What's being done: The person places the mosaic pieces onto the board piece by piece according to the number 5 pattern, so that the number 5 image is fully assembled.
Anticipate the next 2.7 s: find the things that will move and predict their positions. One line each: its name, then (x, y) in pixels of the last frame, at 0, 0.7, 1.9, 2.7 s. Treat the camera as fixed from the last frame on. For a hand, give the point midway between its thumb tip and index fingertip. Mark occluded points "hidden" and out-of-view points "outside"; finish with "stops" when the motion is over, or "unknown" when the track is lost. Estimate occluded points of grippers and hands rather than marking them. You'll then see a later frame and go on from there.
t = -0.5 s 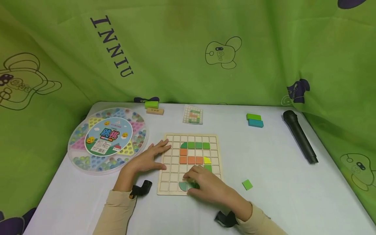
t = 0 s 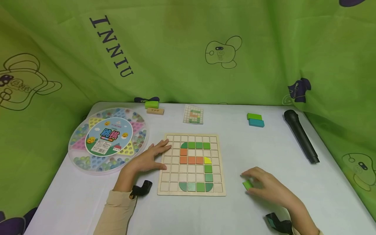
light green square tile: (247, 185) (226, 180) (183, 177) (183, 177)
right hand: (243, 184) (227, 182) (204, 168) (196, 175)

